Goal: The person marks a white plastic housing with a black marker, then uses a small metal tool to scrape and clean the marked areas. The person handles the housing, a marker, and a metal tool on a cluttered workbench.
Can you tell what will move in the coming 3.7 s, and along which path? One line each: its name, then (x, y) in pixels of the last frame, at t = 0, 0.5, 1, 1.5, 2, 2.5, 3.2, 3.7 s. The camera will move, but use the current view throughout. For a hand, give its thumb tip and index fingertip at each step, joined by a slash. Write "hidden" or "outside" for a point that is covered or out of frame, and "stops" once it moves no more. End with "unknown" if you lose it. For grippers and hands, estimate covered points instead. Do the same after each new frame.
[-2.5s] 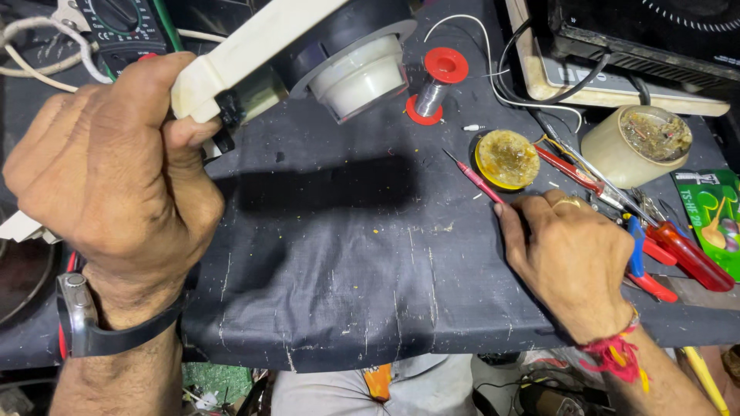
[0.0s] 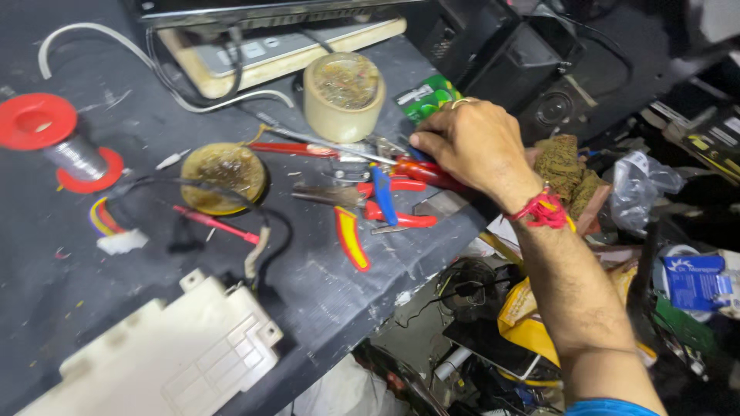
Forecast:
white plastic control panel housing: hidden outside outside outside outside outside outside (58, 391)
small metal blade: hidden hidden (444, 70) (264, 55) (89, 176) (194, 299) (142, 359) hidden
right hand: (423, 137)/(431, 128) (451, 115)/(457, 114) (442, 87)/(445, 92) (246, 140)/(228, 95) (45, 281)/(7, 253) (157, 370)/(117, 352) outside outside

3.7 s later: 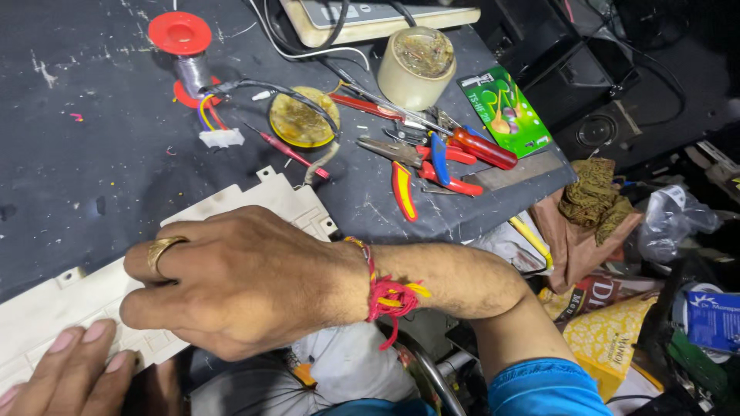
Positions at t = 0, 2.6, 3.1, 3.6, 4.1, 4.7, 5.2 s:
white plastic control panel housing: (116, 303) (138, 336) (138, 336) (114, 279) (79, 289) (36, 319) (36, 319)
black marker pen: hidden hidden hidden hidden hidden (337, 259) (372, 130)
right hand: (188, 317)/(173, 315) (434, 188)/(439, 183) (506, 163)/(494, 165) (328, 82)/(334, 61) (352, 55)/(358, 39) (342, 275)/(306, 267) (402, 118)/(340, 151)

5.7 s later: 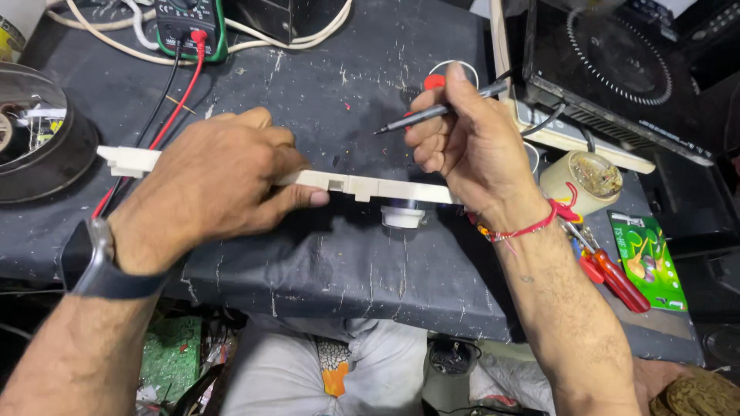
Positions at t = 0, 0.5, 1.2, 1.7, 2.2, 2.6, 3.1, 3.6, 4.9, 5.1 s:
white plastic control panel housing: (289, 179) (293, 146) (294, 184) (291, 188) (285, 187) (283, 186) (276, 186) (276, 185) (303, 168) (307, 192)
black marker pen: (443, 109) (429, 82) (438, 157) (438, 175) (430, 184) (430, 185) (433, 175) (431, 172) (442, 108) (449, 127)
left hand: (323, 202)/(302, 173) (346, 179)/(296, 139) (325, 223)/(322, 214) (331, 214)/(321, 230) (328, 218)/(321, 226) (329, 221)/(322, 228) (327, 227)/(321, 228) (329, 218)/(320, 230) (352, 195)/(337, 170) (340, 215)/(331, 193)
right hand: (465, 73)/(431, 109) (439, 41)/(415, 90) (396, 187)/(398, 185) (402, 215)/(403, 214) (389, 225)/(394, 222) (387, 223)/(391, 221) (389, 213)/(397, 210) (387, 210)/(397, 206) (421, 115)/(412, 131) (406, 144)/(402, 153)

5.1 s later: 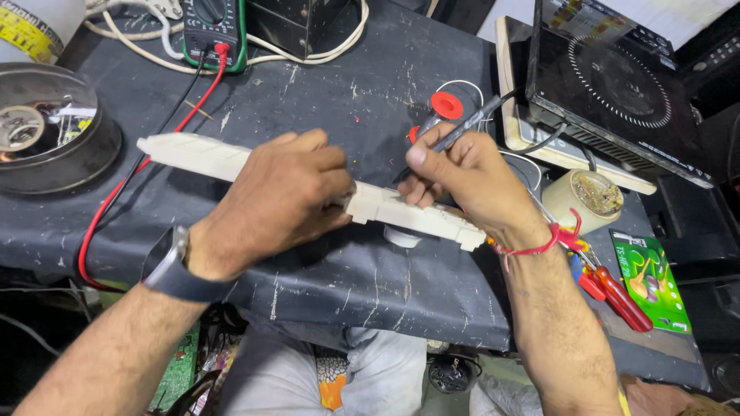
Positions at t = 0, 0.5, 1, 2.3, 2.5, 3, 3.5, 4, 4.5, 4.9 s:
white plastic control panel housing: (314, 191) (300, 190) (291, 191) (329, 131) (335, 130) (328, 147) (298, 185) (292, 184) stops
black marker pen: (456, 134) (430, 167) (430, 173) (471, 103) (479, 101) (477, 102) (431, 172) (407, 177) stops
left hand: (345, 216)/(337, 194) (318, 230)/(324, 203) (319, 222)/(322, 204) (362, 159)/(363, 127) (361, 155)/(366, 122) (337, 168)/(348, 145) (305, 236)/(305, 193) (311, 237)/(304, 191) stops
right hand: (413, 149)/(408, 158) (387, 198)/(389, 202) (387, 208)/(394, 212) (454, 98)/(449, 113) (456, 100)/(452, 116) (447, 105)/(440, 119) (385, 204)/(382, 185) (364, 217)/(365, 204) (358, 216)/(361, 208) (362, 210)/(363, 202)

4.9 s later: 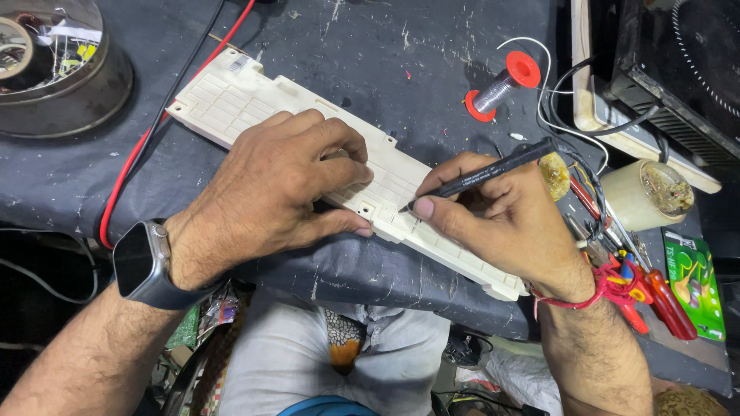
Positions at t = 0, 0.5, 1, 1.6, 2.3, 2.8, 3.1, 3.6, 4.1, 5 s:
white plastic control panel housing: (347, 173) (346, 174) (357, 178) (352, 168) (356, 170) (356, 169) (357, 171) (391, 126) (396, 102) (391, 101)
black marker pen: (479, 176) (478, 171) (487, 163) (471, 153) (473, 192) (484, 191) (522, 161) (584, 158) (569, 147) (563, 139)
left hand: (367, 239)/(362, 183) (365, 241)/(362, 185) (370, 239)/(363, 180) (365, 235)/(362, 179) (367, 240)/(364, 183) (369, 236)/(366, 182) (363, 237)/(365, 179) (410, 158)/(395, 126) (438, 106)/(417, 85) (446, 76)/(418, 70)
right hand: (422, 212)/(422, 202) (423, 204)/(423, 197) (433, 194)/(436, 199) (422, 191)/(431, 200) (417, 222)/(419, 210) (424, 226)/(426, 220) (457, 191)/(453, 184) (528, 141)/(515, 115) (522, 122)/(517, 102) (521, 115)/(518, 101)

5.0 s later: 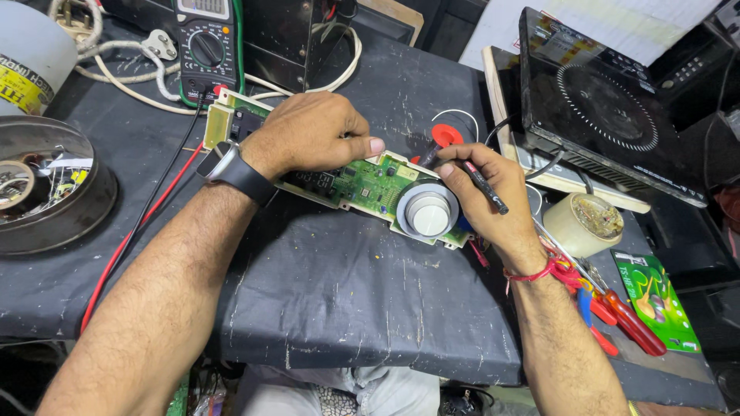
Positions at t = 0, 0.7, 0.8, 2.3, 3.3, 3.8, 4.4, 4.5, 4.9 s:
white plastic control panel housing: (341, 176) (340, 177) (339, 178) (322, 239) (322, 239) (322, 239) (322, 239) (352, 234) (340, 214)
black marker pen: (479, 183) (490, 187) (492, 188) (445, 215) (406, 220) (420, 211) (505, 142) (542, 122) (498, 134)
black marker cap: hidden hidden hidden (342, 225) (352, 224) (385, 206) (467, 122) (505, 95) (476, 129)
left hand: (379, 151)/(360, 149) (377, 165)/(365, 155) (373, 172)/(363, 162) (338, 231)/(343, 143) (367, 246)/(380, 162) (377, 234)/(409, 155) (365, 229)/(395, 117) (341, 269)/(380, 168) (339, 268)/(359, 203)
right hand: (442, 170)/(439, 160) (443, 180)/(441, 165) (443, 185)/(440, 170) (404, 235)/(401, 213) (406, 245)/(409, 208) (413, 218)/(406, 206) (516, 147)/(508, 131) (554, 136)/(548, 121) (496, 135)/(494, 125)

